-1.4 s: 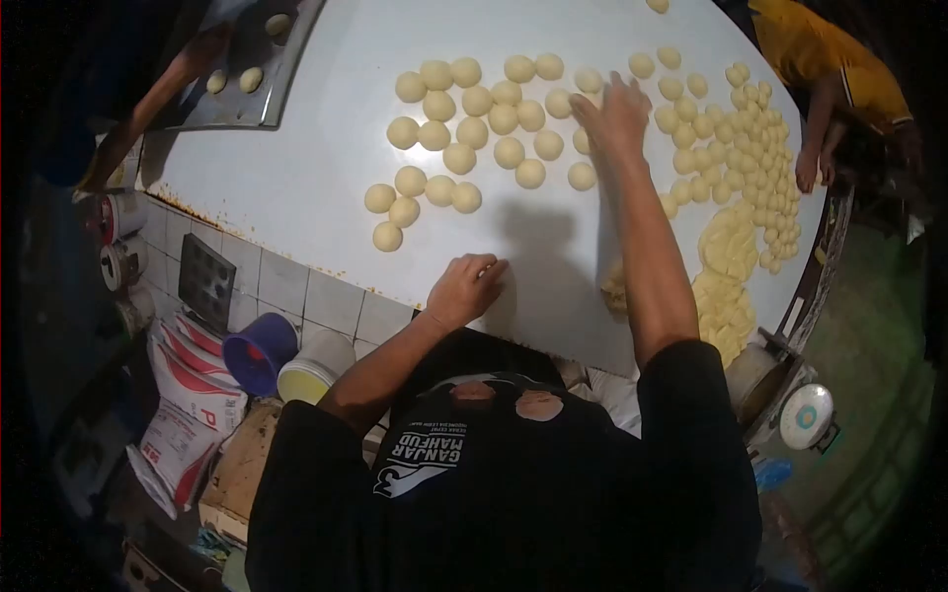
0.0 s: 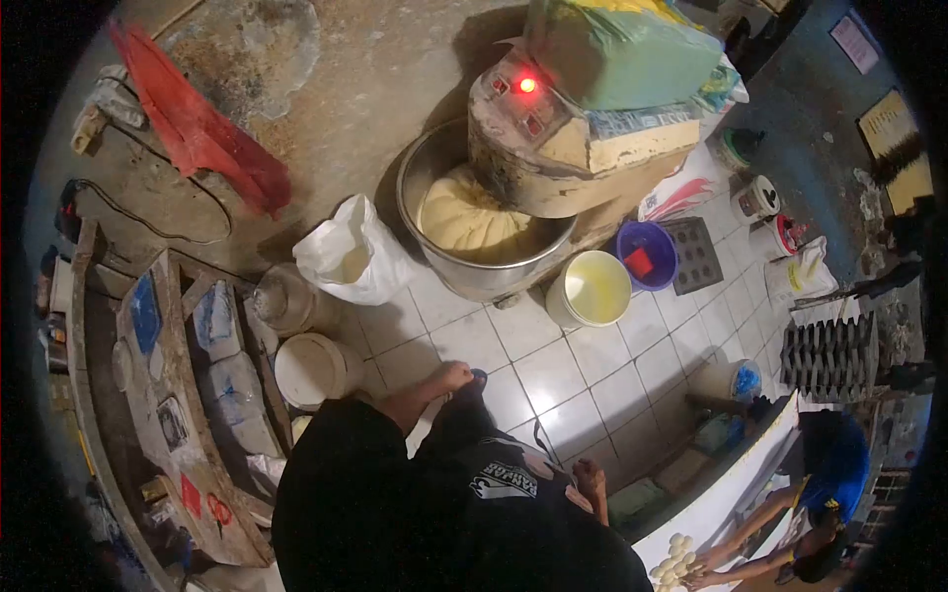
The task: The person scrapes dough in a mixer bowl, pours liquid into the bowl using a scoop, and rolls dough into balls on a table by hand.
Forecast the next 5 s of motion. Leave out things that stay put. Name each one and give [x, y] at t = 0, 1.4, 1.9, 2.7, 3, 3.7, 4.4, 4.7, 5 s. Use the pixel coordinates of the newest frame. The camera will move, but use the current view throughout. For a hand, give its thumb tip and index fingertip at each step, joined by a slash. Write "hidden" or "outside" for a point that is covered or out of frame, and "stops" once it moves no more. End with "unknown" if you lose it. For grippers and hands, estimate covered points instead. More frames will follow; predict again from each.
red plastic dough scraper: [190, 493] [182, 510] [205, 476] [417, 203] [431, 170] [456, 217] [477, 259] [485, 250] [487, 248]
left hand: [473, 377]/[468, 376] [199, 495]/[182, 509] [222, 467]/[202, 473] [393, 222]/[414, 242] [414, 217]/[410, 234] [400, 210]/[407, 211] [414, 223]/[420, 225] [415, 224]/[407, 223] [423, 234]/[409, 230]
right hand: [573, 466]/[578, 461] [434, 384]/[434, 378] [446, 392]/[448, 383] [418, 205]/[412, 206] [433, 180]/[437, 181] [453, 270]/[457, 269] [471, 264]/[473, 263] [479, 260]/[483, 258] [485, 260]/[490, 259]

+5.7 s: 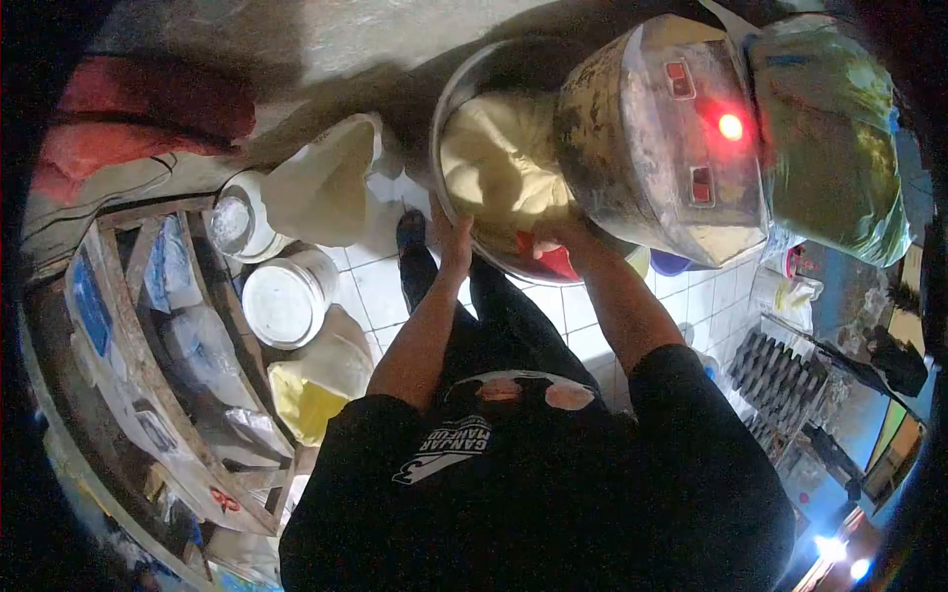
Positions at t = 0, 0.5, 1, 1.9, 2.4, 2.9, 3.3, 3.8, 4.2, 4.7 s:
red plastic dough scraper: [548, 255] [547, 255] [544, 254] [540, 253] [537, 249] [547, 248] [514, 236] [467, 219] hidden hidden
left hand: [471, 214]/[435, 189] [468, 215]/[442, 198] [464, 206]/[435, 192] [461, 212]/[424, 187] [463, 220]/[435, 199] [465, 212]/[448, 196] [458, 200]/[441, 183] [448, 188]/[431, 169] [448, 181]/[438, 168] [438, 202]/[427, 181]
right hand: [530, 236]/[536, 231] [525, 221]/[531, 218] [524, 217]/[531, 214] [517, 225]/[524, 222] [519, 224]/[526, 222] [525, 228]/[532, 226] [527, 228]/[535, 227] [479, 220]/[486, 221] [519, 228]/[526, 229] [526, 230]/[532, 233]

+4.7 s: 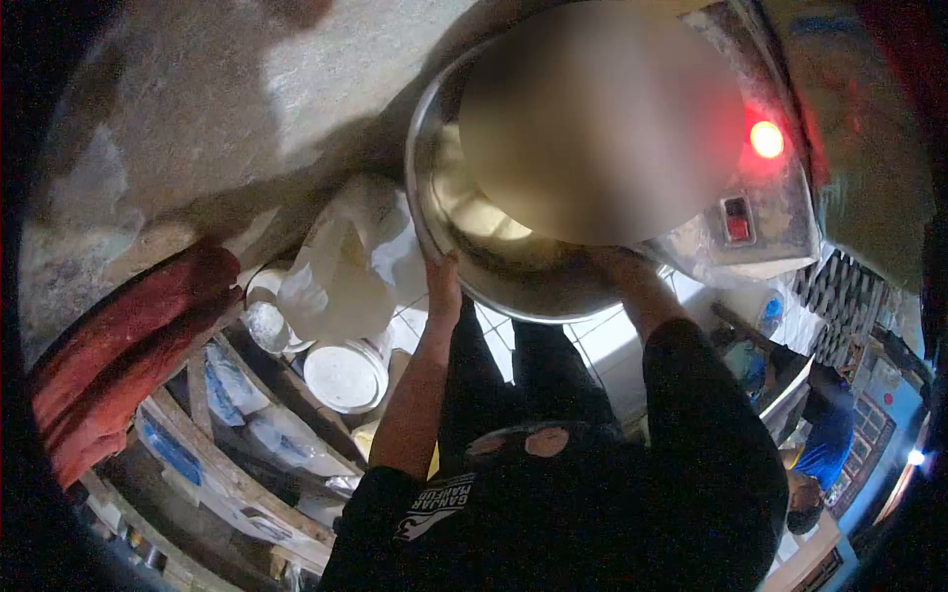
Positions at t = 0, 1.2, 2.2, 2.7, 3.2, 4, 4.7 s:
left hand: [452, 261]/[433, 241] [443, 232]/[440, 219] [451, 250]/[432, 231] [443, 237]/[421, 221] [442, 238]/[430, 225] [443, 239]/[415, 210] [440, 226]/[422, 210]
right hand: [553, 253]/[560, 250] [489, 251]/[493, 251] [525, 244]/[530, 238] [539, 250]/[542, 250] [548, 246]/[550, 244] [561, 245]/[562, 239] [556, 240]/[552, 232]

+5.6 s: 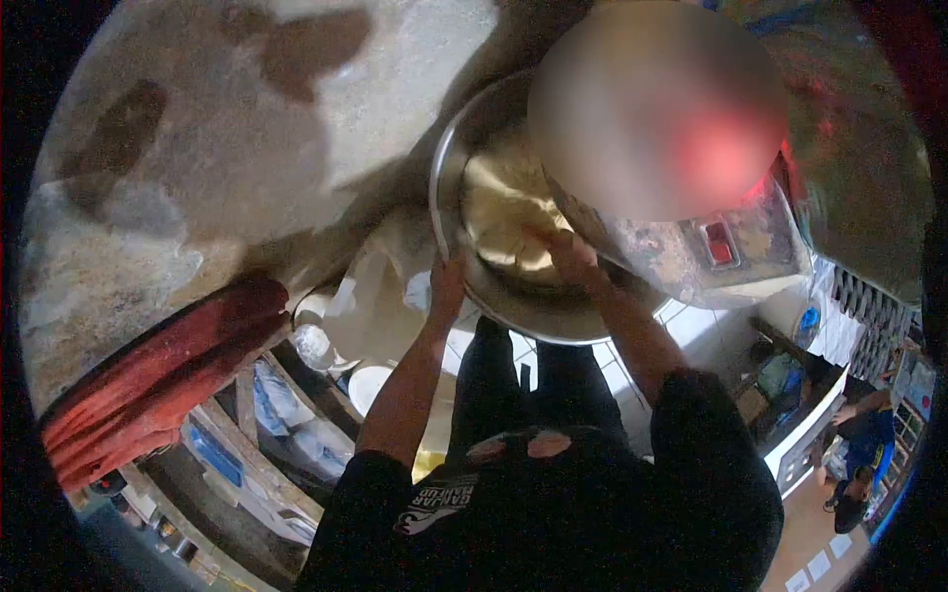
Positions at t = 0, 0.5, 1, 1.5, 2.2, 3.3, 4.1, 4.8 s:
red plastic dough scraper: [547, 241] [566, 280] [516, 265] [556, 257] [460, 394] [337, 558] stops
left hand: [460, 253]/[456, 245] [497, 302]/[487, 282] [486, 227]/[535, 227] [510, 317]/[514, 299] [435, 429]/[432, 413] [331, 569]/[330, 575] [477, 458]/[471, 453] [487, 463]/[476, 455]
right hand: [552, 247]/[562, 236] [585, 295]/[581, 289] [524, 290]/[523, 269] [560, 273]/[566, 251] [470, 396]/[454, 366] [574, 300]/[578, 286] [537, 259]/[537, 255] [531, 292]/[525, 290]

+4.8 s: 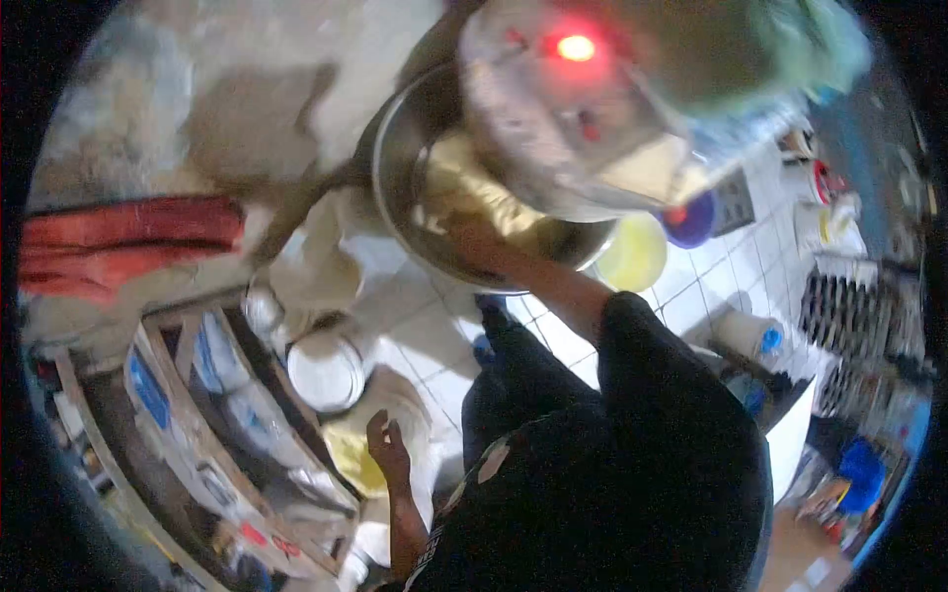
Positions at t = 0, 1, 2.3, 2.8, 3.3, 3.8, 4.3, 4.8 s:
red plastic scoop with handle: [675, 216] [675, 216] [697, 209] [718, 211] [743, 209] [703, 243] [505, 284] [452, 211]
left hand: [396, 421]/[387, 411] [729, 195]/[732, 161] [697, 201]/[706, 162] [714, 196]/[720, 164] [736, 197]/[748, 168] [646, 356]/[650, 333] [452, 485]/[445, 481] [432, 447]/[428, 440]
right hand: [451, 238]/[446, 238] [695, 244]/[692, 245] [705, 211]/[706, 216] [731, 219]/[729, 221] [779, 242]/[776, 243] [756, 309]/[750, 304] [607, 315]/[600, 312] [502, 221]/[504, 223]

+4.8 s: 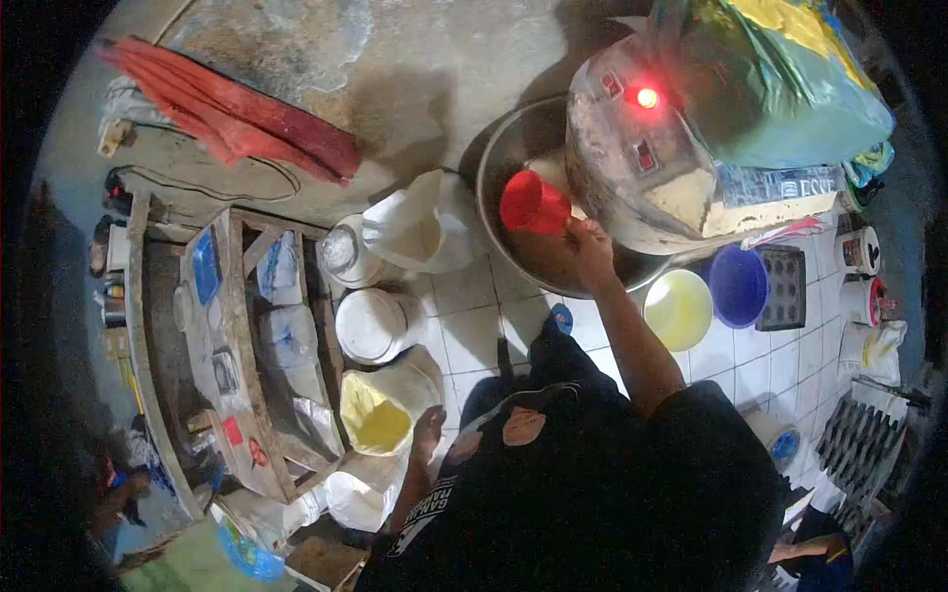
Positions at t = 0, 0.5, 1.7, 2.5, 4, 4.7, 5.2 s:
red plastic scoop with handle: [535, 206] [506, 195] [517, 209] [536, 229] [465, 289] [645, 332] [777, 304]
left hand: [442, 411]/[440, 406] [416, 348]/[419, 345] [405, 329]/[409, 329] [430, 364]/[432, 361] [449, 351]/[451, 349] [487, 359]/[485, 358] [613, 390]/[608, 384]
right hand: [571, 222]/[572, 224] [536, 221]/[540, 219] [535, 238]/[541, 236] [550, 249]/[555, 244] [556, 298]/[569, 300] [696, 390]/[694, 383] [763, 317]/[760, 319]

